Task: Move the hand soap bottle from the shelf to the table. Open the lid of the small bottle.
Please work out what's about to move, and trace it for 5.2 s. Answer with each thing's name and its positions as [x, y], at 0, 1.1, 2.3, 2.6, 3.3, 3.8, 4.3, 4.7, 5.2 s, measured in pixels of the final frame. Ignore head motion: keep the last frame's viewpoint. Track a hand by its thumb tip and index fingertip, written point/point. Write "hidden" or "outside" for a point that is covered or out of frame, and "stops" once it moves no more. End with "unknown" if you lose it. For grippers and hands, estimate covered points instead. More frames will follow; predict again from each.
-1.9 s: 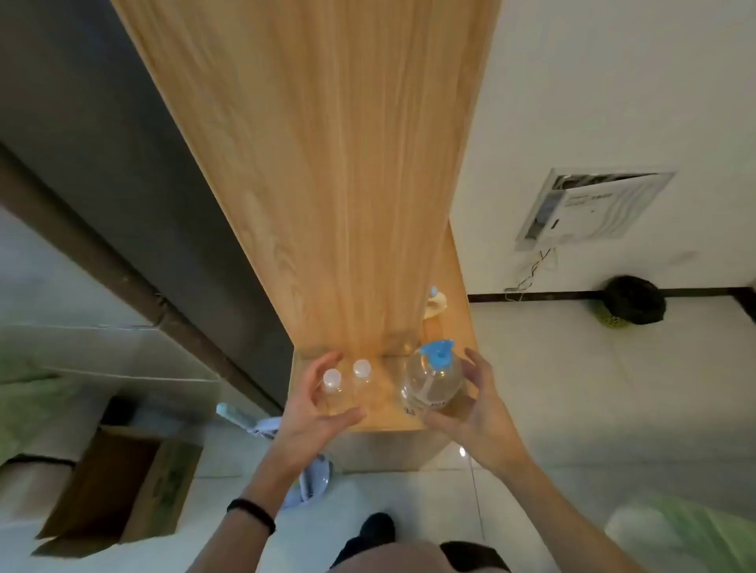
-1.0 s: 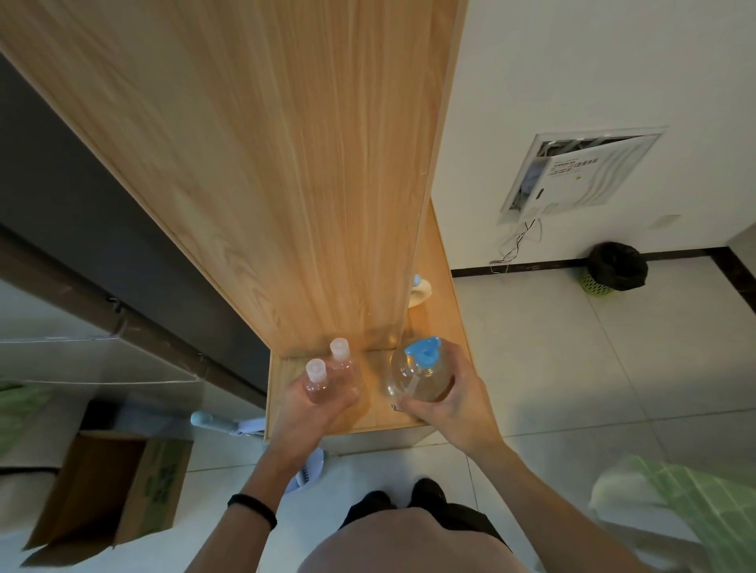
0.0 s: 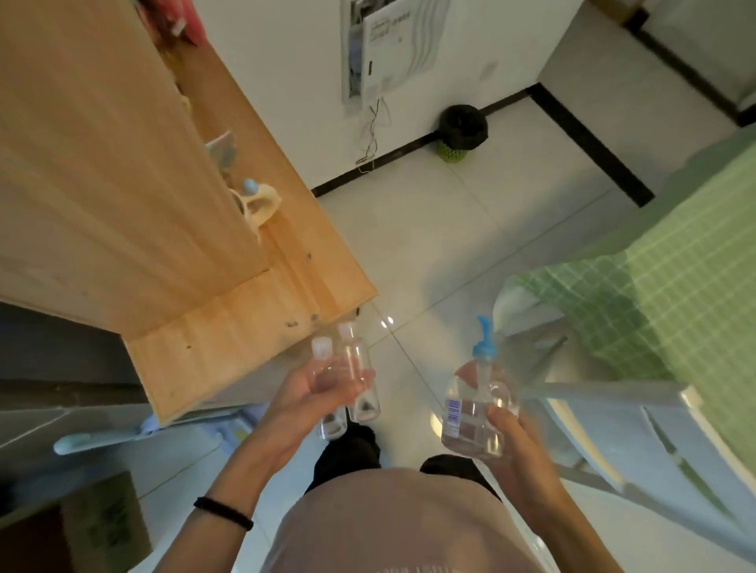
clear hand soap bottle with blue pump: [478, 408] outside outside outside outside outside outside outside outside
small clear plastic bottle: [328, 393] outside outside outside outside outside outside outside outside
small clear plastic bottle: [357, 375] outside outside outside outside outside outside outside outside
small translucent bottle cap: [323, 347] outside outside outside outside outside outside outside outside
small translucent bottle cap: [347, 330] outside outside outside outside outside outside outside outside
left hand: [366, 387]/[360, 367] outside outside outside outside outside outside outside outside
right hand: [477, 408]/[466, 383] outside unknown

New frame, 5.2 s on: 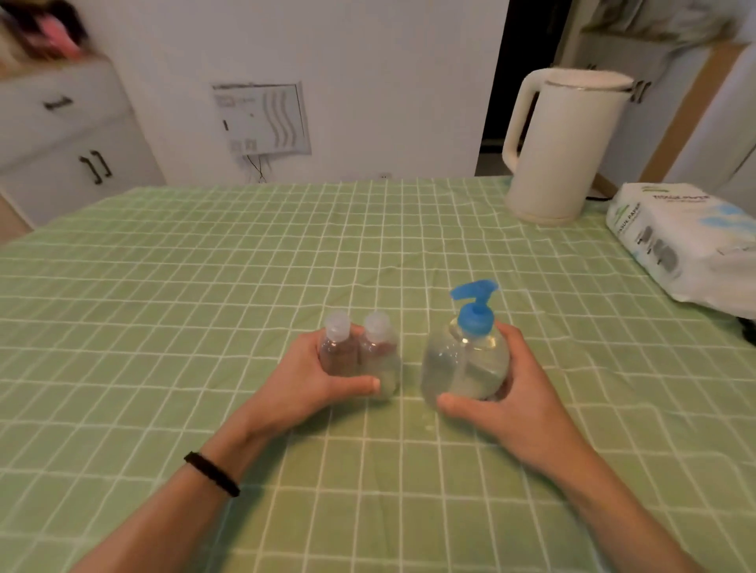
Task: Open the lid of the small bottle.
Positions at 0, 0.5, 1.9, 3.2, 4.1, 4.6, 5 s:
clear hand soap bottle with blue pump: [467, 360] [473, 397] [460, 390] [447, 410] stops
small clear plastic bottle: [339, 357] [329, 371] [325, 375] [317, 431] [316, 440] [323, 441] [327, 437]
small translucent bottle cap: [338, 325] [328, 333] [330, 332] [388, 392] [380, 400] [384, 396] [391, 403]
left hand: [380, 386]/[383, 343] [376, 400]/[376, 349] [352, 399]/[343, 352] [353, 452]/[349, 387] [344, 453]/[350, 393] stops
right hand: [438, 408]/[466, 328] [435, 410]/[466, 337] [430, 404]/[460, 339] [376, 387]/[387, 396] [398, 405]/[407, 360] [390, 400]/[397, 362] [387, 392]/[381, 374]

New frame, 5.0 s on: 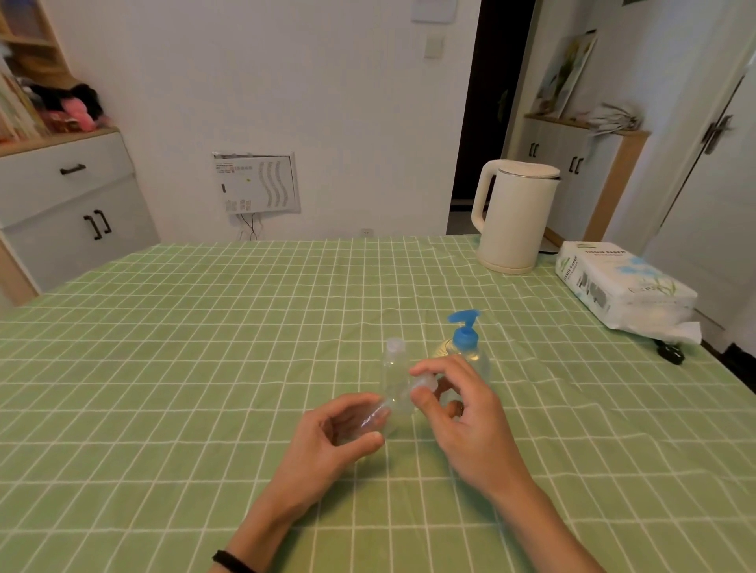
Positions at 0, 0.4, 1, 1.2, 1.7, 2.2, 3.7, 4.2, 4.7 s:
small clear plastic bottle: [378, 415] [333, 393] stops
small clear plastic bottle: [395, 370] [395, 370] [395, 370] [395, 370] [393, 382] [384, 432] [393, 436] [393, 432] [390, 429]
small translucent bottle cap: [423, 384] [499, 400] [530, 438] stops
small translucent bottle cap: [395, 347] [395, 347] [395, 347] [395, 347] [393, 347] [399, 385] [413, 388] [550, 423] [555, 446]
left hand: [386, 434]/[381, 395] [347, 414]/[340, 374] [352, 414]/[331, 369] [349, 411]/[306, 365] [386, 462]/[365, 407] [404, 450]/[381, 405] [412, 467]/[393, 426] [416, 469]/[394, 426] [413, 475]/[398, 433]
right hand: [413, 386]/[410, 372] [494, 405]/[484, 390] [513, 452]/[525, 434] [513, 415]/[529, 411] [378, 353]/[376, 324] [385, 396]/[389, 381] [402, 399]/[387, 377] [535, 431]/[535, 409] [537, 449]/[548, 442]

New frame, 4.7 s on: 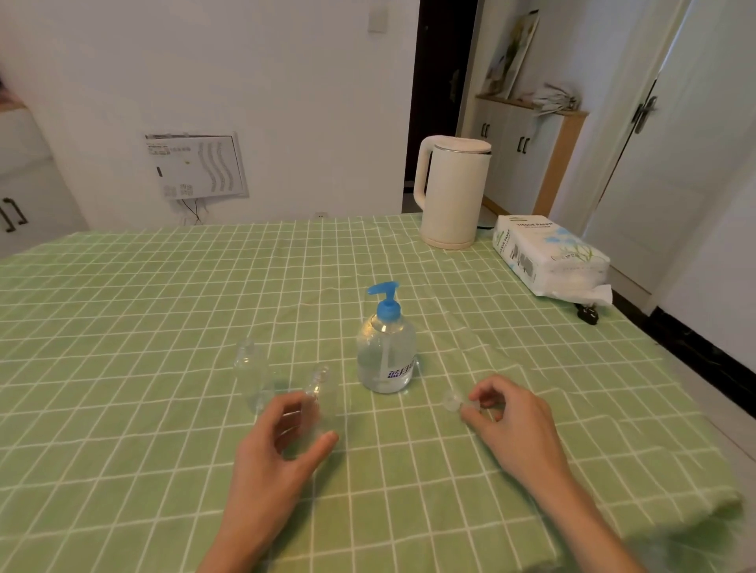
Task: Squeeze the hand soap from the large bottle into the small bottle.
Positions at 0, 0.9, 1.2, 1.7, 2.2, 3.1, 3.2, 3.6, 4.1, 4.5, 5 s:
clear hand soap bottle with blue pump: [386, 351] [374, 360] [373, 397] [379, 407] stops
small clear plastic bottle: [317, 405] [312, 398] [313, 401] [326, 396] [328, 388] [323, 391] stops
left hand: [336, 446]/[320, 407] [328, 436]/[300, 378] [323, 436]/[304, 378] [329, 425]/[312, 373] [332, 417]/[320, 364] [325, 414]/[313, 365] stops
right hand: [460, 410]/[468, 403] [356, 375]/[392, 298] [343, 417]/[394, 329] [381, 266]/[359, 280] [369, 297]/[349, 309] [371, 301]/[362, 289] [371, 301]/[361, 290] [374, 311]/[358, 299] stops

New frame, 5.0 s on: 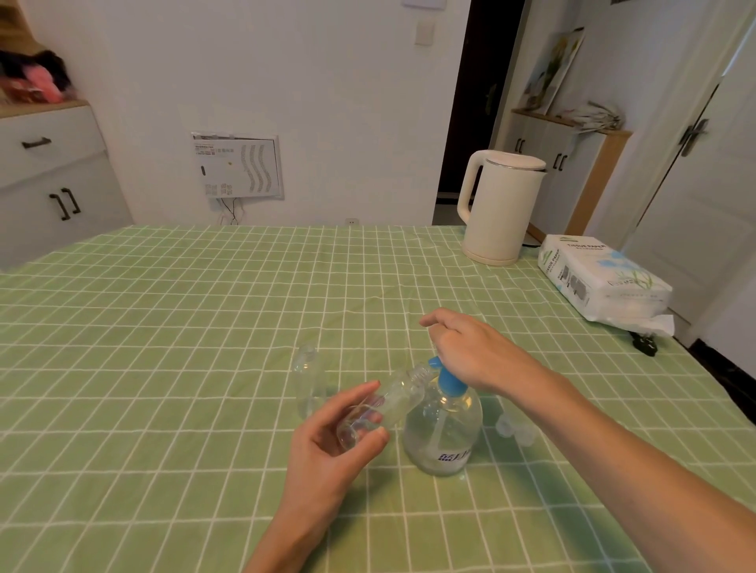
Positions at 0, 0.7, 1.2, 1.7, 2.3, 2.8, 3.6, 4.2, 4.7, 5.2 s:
right hand: [438, 321]/[417, 314] [438, 321]/[417, 317] [438, 324]/[416, 320] [434, 334]/[409, 328] stops

